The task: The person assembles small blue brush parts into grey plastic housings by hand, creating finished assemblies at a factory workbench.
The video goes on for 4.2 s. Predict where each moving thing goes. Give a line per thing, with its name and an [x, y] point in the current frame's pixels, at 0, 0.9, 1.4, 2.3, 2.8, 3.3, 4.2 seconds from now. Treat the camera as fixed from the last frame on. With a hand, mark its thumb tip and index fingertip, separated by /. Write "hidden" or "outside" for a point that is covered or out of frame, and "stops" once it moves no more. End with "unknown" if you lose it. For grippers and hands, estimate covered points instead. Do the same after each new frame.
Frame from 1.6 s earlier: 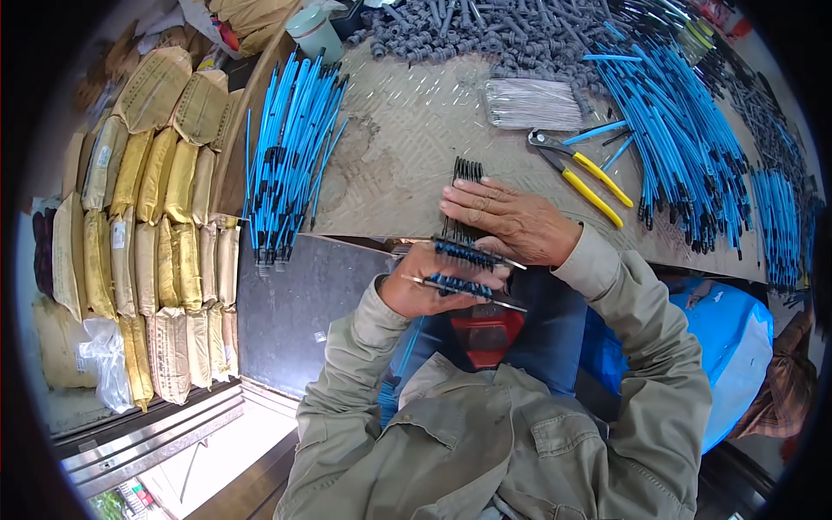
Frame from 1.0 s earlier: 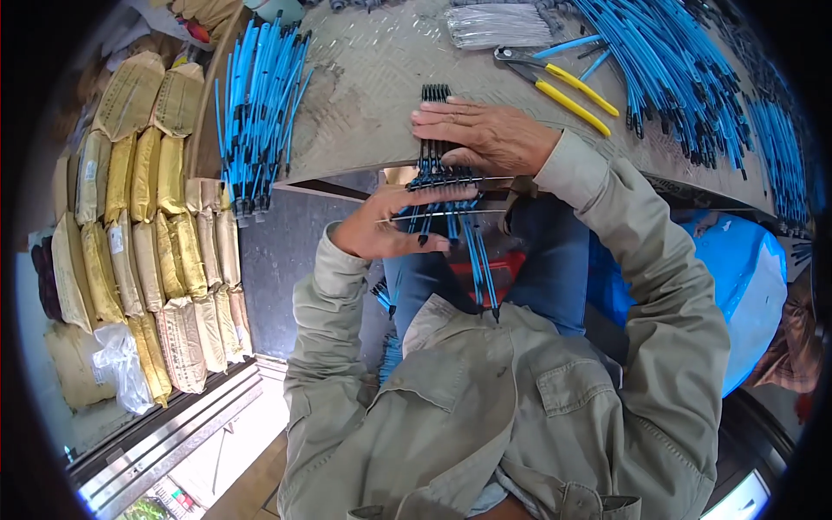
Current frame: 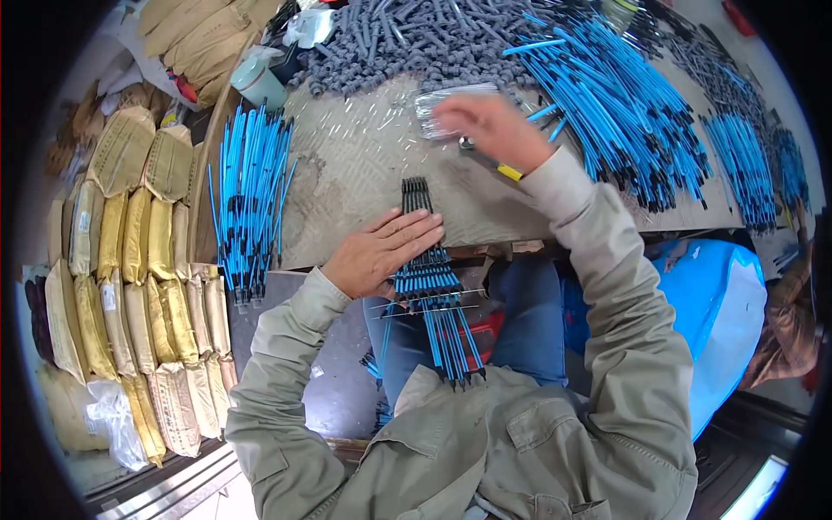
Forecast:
thin metal wire: hidden hidden [440, 176] [417, 178] [407, 181] [407, 181] [397, 185]
left hand: [384, 289]/[438, 228] [391, 276]/[440, 227] [399, 285]/[440, 226] [406, 287]/[441, 226] [405, 285]/[443, 225] [417, 286]/[442, 222] [444, 285]/[444, 215]
right hand: [445, 132]/[433, 112] [475, 107]/[474, 105] [477, 184]/[461, 179] [465, 178]/[450, 175] [464, 178]/[462, 173] [477, 203]/[470, 189] [429, 279]/[425, 265]

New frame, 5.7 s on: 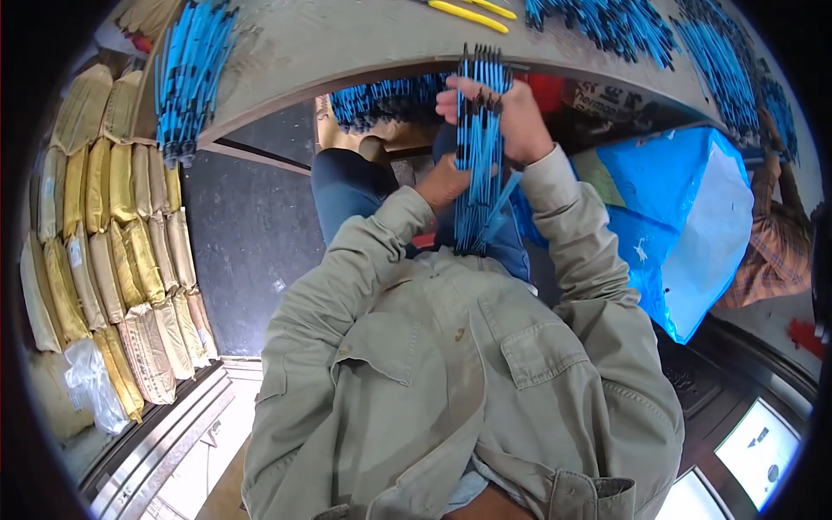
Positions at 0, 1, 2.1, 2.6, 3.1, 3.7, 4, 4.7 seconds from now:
bundle of blue ribs with black tips: [480, 140] [484, 175] [483, 174] [484, 171] [481, 185] stops
grey plastic housing: hidden hidden hidden [423, 79] [437, 108] [438, 111] [441, 109] [447, 103]
thin metal wire: [486, 56] [490, 110] [491, 114] [494, 113] [494, 122] stops
left hand: [490, 166]/[495, 166] [477, 205]/[488, 198] outside [417, 79]/[413, 81] [415, 99]/[437, 94] [422, 106]/[432, 91] [453, 137]/[436, 88] [450, 133]/[440, 87]
right hand: [466, 83]/[450, 82] [474, 126]/[459, 127] [472, 138]/[459, 139] [472, 143]/[453, 138] [466, 155]/[451, 133] [466, 154]/[451, 130] [462, 154]/[454, 133] [461, 153]/[456, 136]

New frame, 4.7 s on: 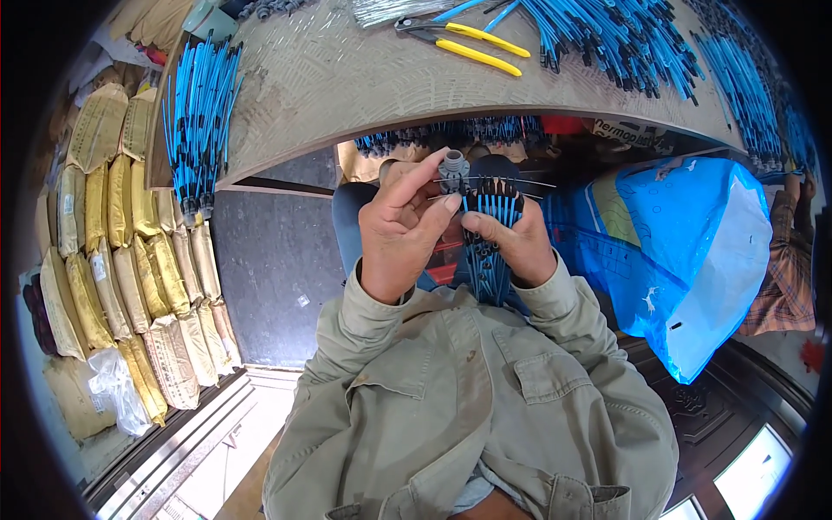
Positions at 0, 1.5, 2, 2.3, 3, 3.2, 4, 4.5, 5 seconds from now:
bundle of blue ribs with black tips: [489, 244] [483, 248] [484, 246] [489, 258] [479, 263] [480, 267] [480, 270] [472, 262] [471, 254]
grey plastic housing: [452, 170] [444, 183] [442, 182] [448, 188] [439, 204] [442, 211] [443, 219] [432, 215] [424, 213]
thin metal wire: [504, 178] [491, 195] [493, 196] [499, 197] [485, 203] [488, 211] [490, 215] [480, 210] [468, 207]
left hand: [455, 203]/[445, 153] [441, 206]/[435, 169] [441, 206]/[437, 168] [451, 213]/[443, 173] [428, 220]/[442, 186] [433, 228]/[445, 189] [434, 237]/[453, 201] [420, 236]/[440, 200] [404, 225]/[431, 194]
right hand: [468, 218]/[464, 197] [517, 191]/[515, 185] [507, 206]/[511, 186] [468, 233]/[475, 199] [461, 238]/[474, 211] [464, 252]/[477, 221] [468, 253]/[473, 216] [464, 247]/[469, 219] [457, 240]/[456, 230]

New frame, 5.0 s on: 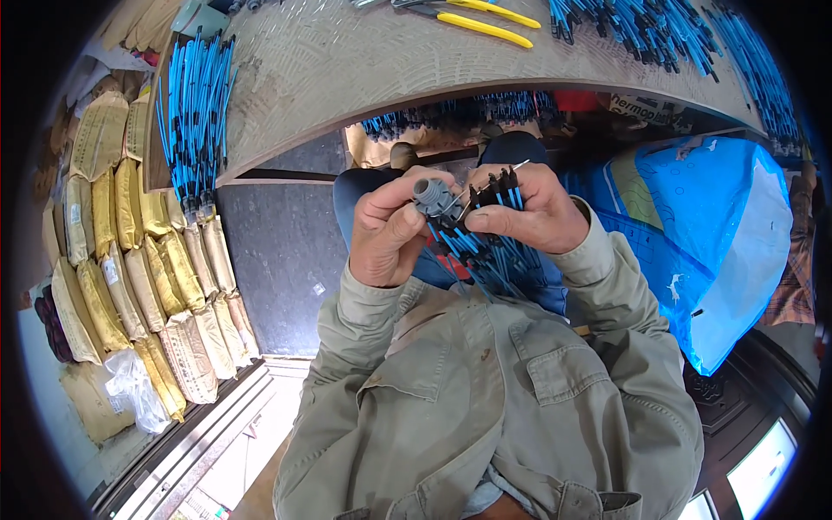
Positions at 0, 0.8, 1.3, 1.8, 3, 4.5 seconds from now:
bundle of blue ribs with black tips: [486, 242] [483, 235] [496, 245] [498, 248] [497, 251] [492, 260]
grey plastic housing: [432, 198] [439, 192] [460, 209] [453, 221] [443, 210] [451, 226]
thin metal wire: [481, 190] [466, 184] [489, 197] [487, 205] [472, 206] [488, 212]
left hand: [410, 213]/[440, 177] [421, 205]/[451, 175] [440, 227]/[470, 190] [432, 235]/[469, 202] [426, 222]/[458, 187] [427, 241]/[458, 207]
right hand: [470, 227]/[469, 215] [478, 209]/[467, 164] [488, 230]/[463, 164] [501, 237]/[486, 199] [480, 233]/[477, 191] [479, 255]/[468, 172]

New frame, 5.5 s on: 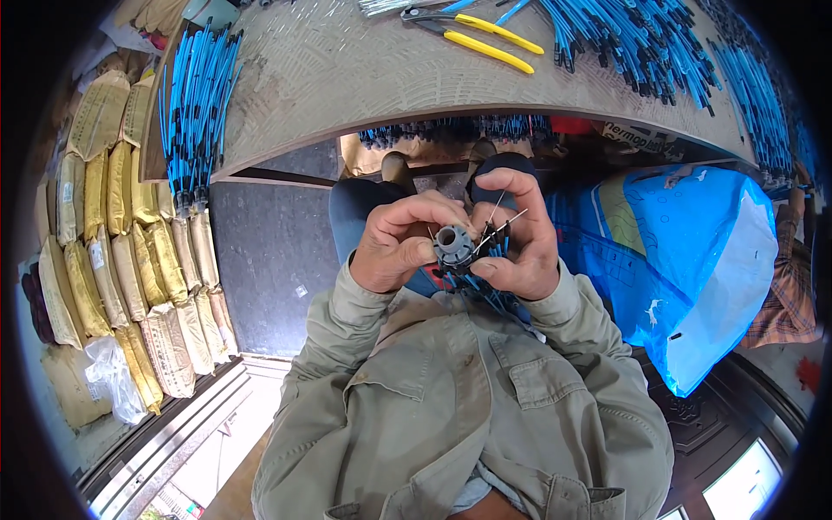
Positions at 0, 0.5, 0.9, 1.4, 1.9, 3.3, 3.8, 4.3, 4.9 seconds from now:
bundle of blue ribs with black tips: [484, 276] [484, 281] [480, 281] [477, 270] [470, 241] [479, 263] [481, 281] [501, 279] [524, 279]
grey plastic housing: [452, 244] [448, 243] [445, 243] [440, 226] [433, 200] [439, 226] [444, 242] [513, 239] [527, 244]
thin metal wire: [489, 234] [490, 239] [481, 236] [463, 226] [458, 191] [470, 216] [476, 230] hidden hidden
right hand: [470, 272]/[482, 176] [471, 280]/[474, 176] [470, 277]/[475, 186] [465, 258]/[457, 177] [461, 225]/[474, 168] [471, 250]/[469, 223] [474, 259]/[470, 229] [530, 247]/[488, 226] [545, 254]/[499, 230]

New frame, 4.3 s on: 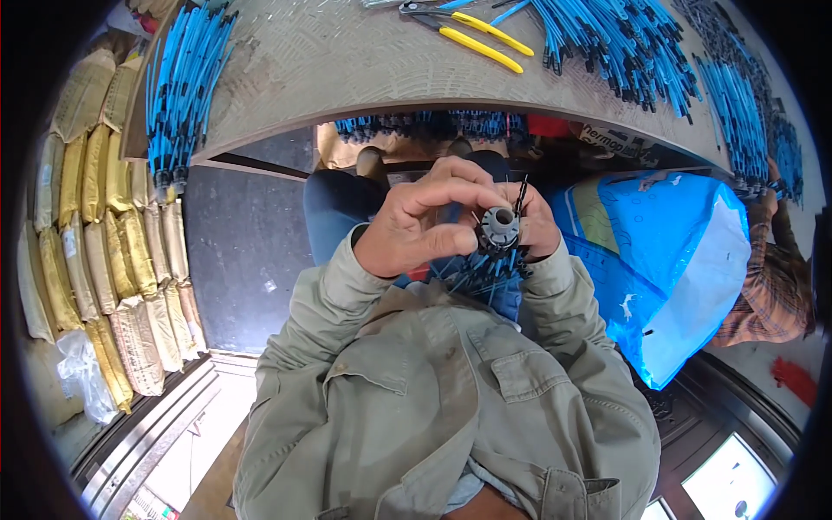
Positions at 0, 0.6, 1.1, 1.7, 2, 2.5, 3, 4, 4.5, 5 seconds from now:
bundle of blue ribs with black tips: [486, 266] [508, 267] [502, 268] [489, 262] [488, 264] [490, 266] [511, 263] [461, 218] [449, 203] [479, 192]
grey plastic housing: [499, 226] [513, 231] [511, 235] [490, 237] [491, 236] [490, 235] [484, 245] [427, 177] [413, 152] [445, 136]
left hand: [476, 254]/[493, 211] [493, 261]/[512, 211] [484, 263]/[506, 214] [498, 272]/[496, 218] [495, 267]/[496, 220] [493, 266]/[497, 220] [485, 266]/[504, 204] [430, 198]/[425, 156] [413, 169]/[402, 139] [453, 155]/[436, 131]
right hand: [515, 236]/[472, 216] [528, 243]/[481, 221] [524, 245]/[478, 220] [513, 251]/[466, 226] [511, 253]/[464, 223] [506, 249]/[461, 218] [504, 279]/[508, 246] [440, 234]/[458, 201] [420, 252]/[452, 190] [450, 209]/[469, 196]

